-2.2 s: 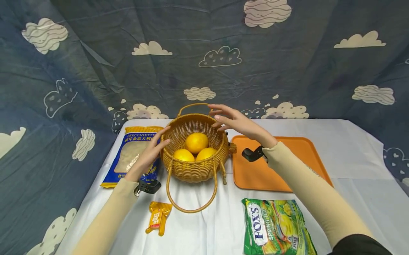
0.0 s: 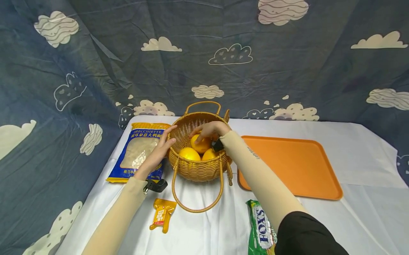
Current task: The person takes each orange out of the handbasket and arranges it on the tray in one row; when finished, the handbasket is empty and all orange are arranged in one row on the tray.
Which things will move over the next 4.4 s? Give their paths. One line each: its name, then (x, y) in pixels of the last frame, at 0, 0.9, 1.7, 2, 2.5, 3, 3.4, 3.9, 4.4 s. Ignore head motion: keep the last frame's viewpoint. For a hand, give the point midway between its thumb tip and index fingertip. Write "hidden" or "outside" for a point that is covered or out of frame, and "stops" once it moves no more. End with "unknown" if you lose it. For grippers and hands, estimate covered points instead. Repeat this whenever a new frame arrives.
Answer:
orange: (201, 143) (222, 121) (257, 151) (255, 153) (257, 152) stops
right hand: (198, 139) (226, 115) (262, 145) (262, 148) (261, 147) (262, 148) (262, 149) (258, 134) (216, 119)

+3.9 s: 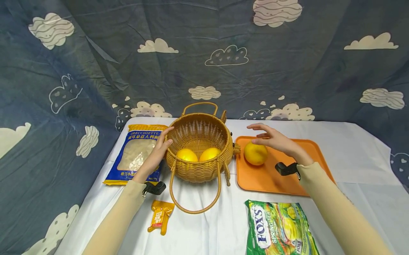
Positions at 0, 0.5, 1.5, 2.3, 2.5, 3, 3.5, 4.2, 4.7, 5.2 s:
orange: (187, 157) (187, 157) (187, 157) (188, 155) (188, 155) (192, 149) (197, 133) (247, 123) (280, 141) (281, 152)
right hand: (255, 134) (213, 119) (189, 149) (189, 149) (190, 148) (192, 144) (199, 127) (254, 116) (286, 134) (286, 147)

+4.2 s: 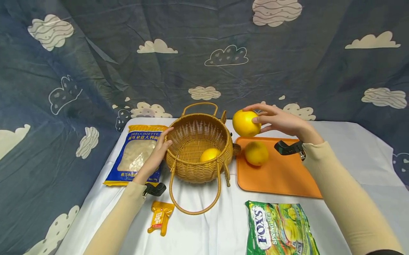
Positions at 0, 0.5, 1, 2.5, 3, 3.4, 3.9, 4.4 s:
orange: (247, 123) (280, 141) (281, 153) stops
right hand: (253, 116) (286, 134) (286, 147) (232, 116) (203, 134) (204, 144) (198, 146) (204, 147)

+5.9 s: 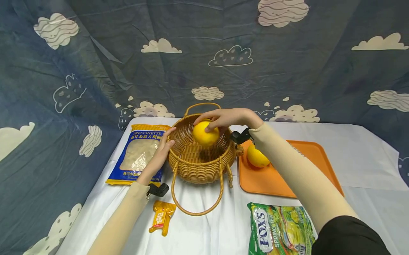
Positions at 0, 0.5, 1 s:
orange: (206, 132) (233, 125) (288, 133)
right hand: (206, 127) (238, 117) (295, 125)

